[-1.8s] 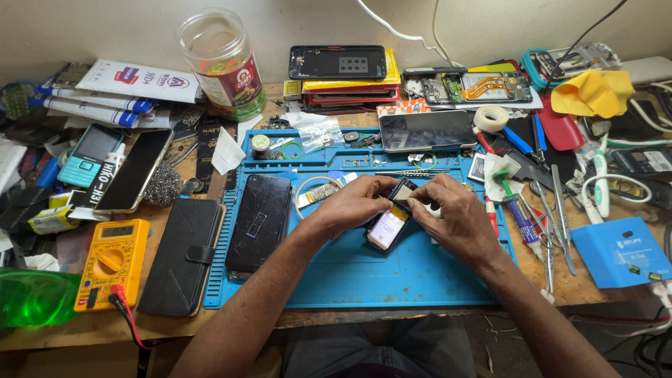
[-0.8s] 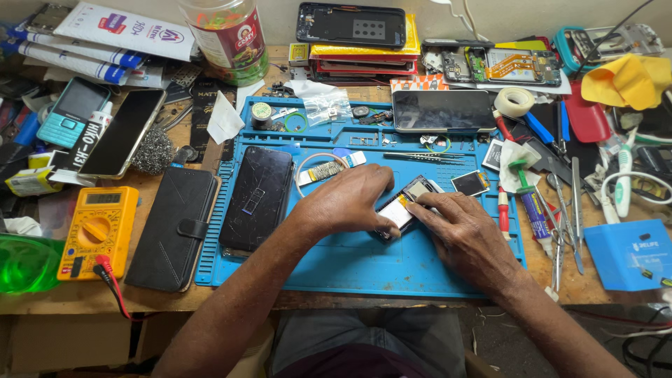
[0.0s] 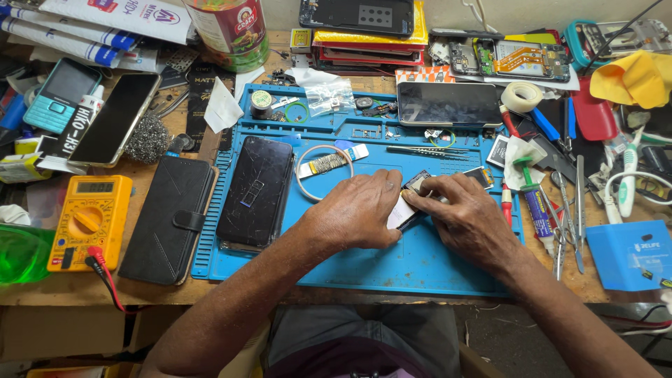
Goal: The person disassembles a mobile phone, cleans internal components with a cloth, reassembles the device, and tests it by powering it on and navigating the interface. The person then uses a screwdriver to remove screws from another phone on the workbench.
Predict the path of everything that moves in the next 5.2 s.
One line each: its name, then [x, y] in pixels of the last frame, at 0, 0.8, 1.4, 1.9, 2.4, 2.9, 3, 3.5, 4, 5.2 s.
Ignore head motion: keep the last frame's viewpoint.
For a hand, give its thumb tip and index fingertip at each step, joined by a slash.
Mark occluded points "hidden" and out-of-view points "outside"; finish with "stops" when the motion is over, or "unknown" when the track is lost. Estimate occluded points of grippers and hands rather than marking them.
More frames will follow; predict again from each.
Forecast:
left hand: [392, 233]/[388, 191] [383, 231]/[392, 193] [385, 233]/[394, 191] [386, 231]/[397, 192] [384, 229]/[394, 191] [393, 250]/[411, 194] [394, 251]/[413, 197] [392, 225]/[409, 201] [391, 246]/[395, 188] [394, 247]/[395, 193]
right hand: [434, 213]/[406, 195] [435, 221]/[410, 198] [438, 231]/[418, 208] [429, 216]/[408, 193] [447, 240]/[421, 218] [446, 236]/[422, 210] [443, 237]/[419, 210] [441, 239]/[418, 213] [418, 200]/[435, 207] [423, 200]/[441, 205]

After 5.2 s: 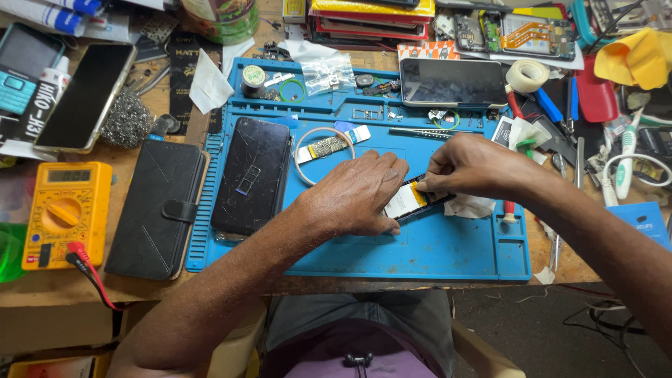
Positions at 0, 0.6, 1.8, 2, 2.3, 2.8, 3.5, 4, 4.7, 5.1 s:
small keypad phone body: [412, 197] [411, 199] [408, 200] [407, 199] [408, 203] [404, 203] [411, 201] [418, 200] [451, 197] [430, 166]
left hand: [393, 238]/[394, 182] [389, 234]/[424, 184] [387, 234]/[410, 190] [389, 236]/[407, 184] [390, 239]/[403, 182] [389, 238]/[404, 182] [358, 211]/[396, 176] [409, 236]/[400, 187] [455, 233]/[447, 183] [436, 151]/[435, 142]
right hand: [421, 189]/[440, 193] [425, 226]/[421, 196] [422, 230]/[419, 199] [418, 230]/[419, 202] [418, 228]/[415, 199] [418, 223]/[415, 196] [394, 220]/[409, 199] [438, 198]/[442, 181] [465, 200]/[473, 169] [453, 159]/[459, 120]

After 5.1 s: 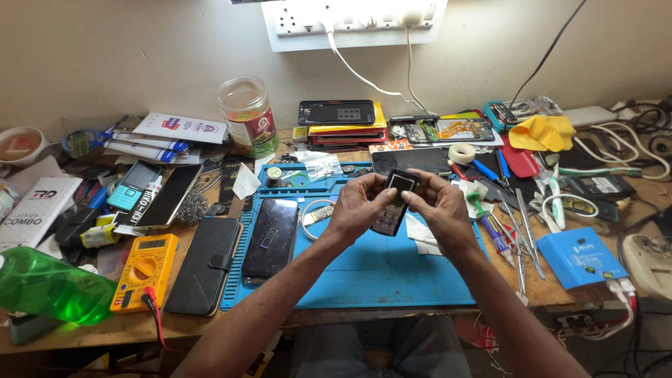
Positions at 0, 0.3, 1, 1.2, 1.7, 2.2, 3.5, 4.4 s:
small keypad phone body: [394, 203] [370, 179] [370, 179] [371, 182] [377, 190] [377, 195] [381, 225] [356, 223]
white cleaning tissue: [423, 235] [423, 235] [423, 235] [423, 235] [423, 235] [423, 235] [449, 210] [342, 257]
left hand: [393, 191]/[394, 187] [366, 168]/[367, 163] [366, 170]/[367, 168] [367, 172]/[369, 170] [370, 178]/[375, 175] [379, 187]/[372, 176] [382, 216]/[381, 209] [330, 287]/[334, 291]
right hand: [405, 195]/[406, 172] [385, 186]/[378, 183] [381, 192]/[376, 186] [385, 187]/[381, 178] [387, 184]/[385, 176] [389, 188]/[385, 182] [460, 222]/[456, 211] [354, 247]/[344, 246]

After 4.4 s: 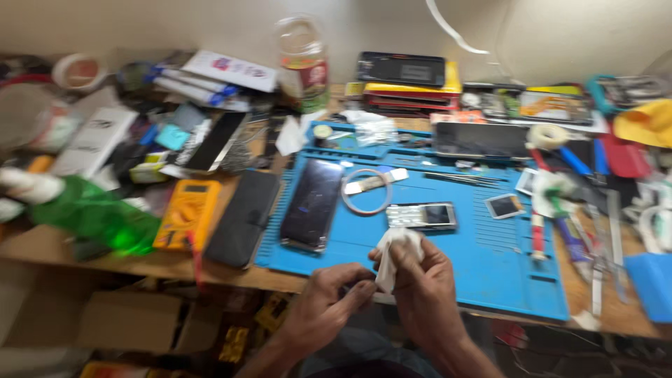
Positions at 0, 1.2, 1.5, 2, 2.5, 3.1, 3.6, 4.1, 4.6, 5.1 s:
small keypad phone body: [421, 216] [421, 216] [421, 216] [441, 219] [437, 214] [434, 214] [431, 215] stops
white cleaning tissue: [395, 258] [76, 176] [151, 232] [487, 219] [474, 214] [452, 217] [445, 218] [453, 212] [458, 220] [445, 216]
left hand: [373, 285]/[377, 288] [146, 189]/[65, 173] [205, 188]/[147, 170] [421, 236]/[437, 198] [418, 238]/[441, 217] [420, 239]/[430, 204] [419, 243]/[426, 205] [419, 242]/[426, 204] [415, 242]/[426, 209] [418, 243]/[427, 210]
right hand: [407, 245]/[395, 241] [94, 186]/[91, 182] [186, 247]/[179, 242] [494, 243]/[482, 217] [484, 243]/[471, 215] [460, 239]/[448, 217] [458, 239]/[445, 218] [461, 236]/[450, 213] [472, 242]/[460, 221] [458, 241]/[446, 219]

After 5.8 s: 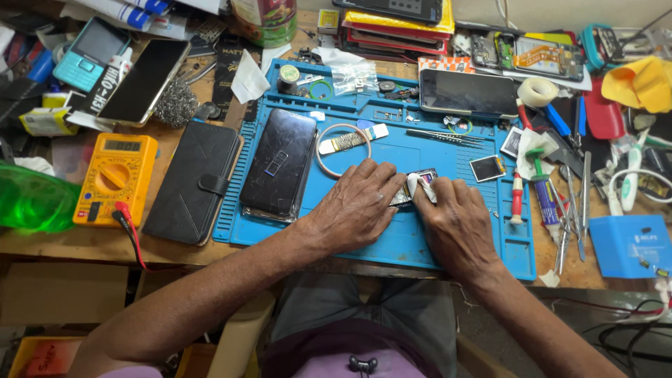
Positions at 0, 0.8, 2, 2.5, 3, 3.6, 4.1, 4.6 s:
small keypad phone body: [405, 190] [409, 194] [403, 189] [401, 188] [422, 198] [446, 201] [428, 217] [451, 162]
white cleaning tissue: [420, 187] [440, 197] [420, 185] [416, 182] [524, 182] [591, 177] stops
left hand: [391, 212]/[403, 178] [393, 214]/[403, 178] [389, 213]/[400, 178] [388, 211]/[401, 176] [396, 211]/[410, 169] [430, 212]/[423, 191] [403, 182]/[418, 186] [429, 127]/[432, 134]
right hand: [431, 211]/[420, 187] [446, 208]/[434, 188] [434, 208]/[424, 190] [429, 205]/[420, 187] [499, 184]/[507, 163] [449, 197]/[441, 179] [491, 182]/[489, 173] [563, 65]/[565, 50]

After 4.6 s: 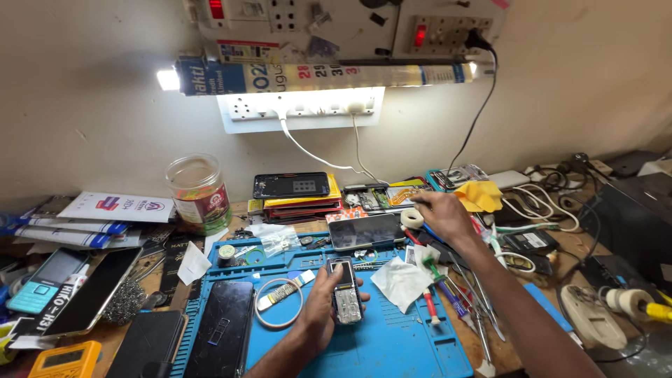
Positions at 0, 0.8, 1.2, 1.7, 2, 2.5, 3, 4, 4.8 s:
small keypad phone body: [345, 292] [342, 305] [344, 299] [336, 299] [346, 313] stops
black phone front cover with keypad: hidden [384, 210] [376, 273] [366, 256] [430, 250] [398, 265] [355, 276] [418, 287] [356, 302]
left hand: [337, 266]/[345, 269] [342, 273]/[344, 261] [359, 288]/[361, 286] [352, 282]/[356, 279] [330, 270]/[348, 265] [356, 280]/[356, 257] [329, 267]/[341, 264] [345, 284]/[347, 264] [321, 263]/[322, 258]
right hand: [414, 204]/[411, 195] [408, 206]/[403, 198] [384, 256]/[379, 253] [363, 279]/[360, 266] [427, 259]/[423, 255] [412, 281]/[413, 259] [377, 277]/[374, 259] [437, 303]/[428, 283] [383, 336]/[360, 308]

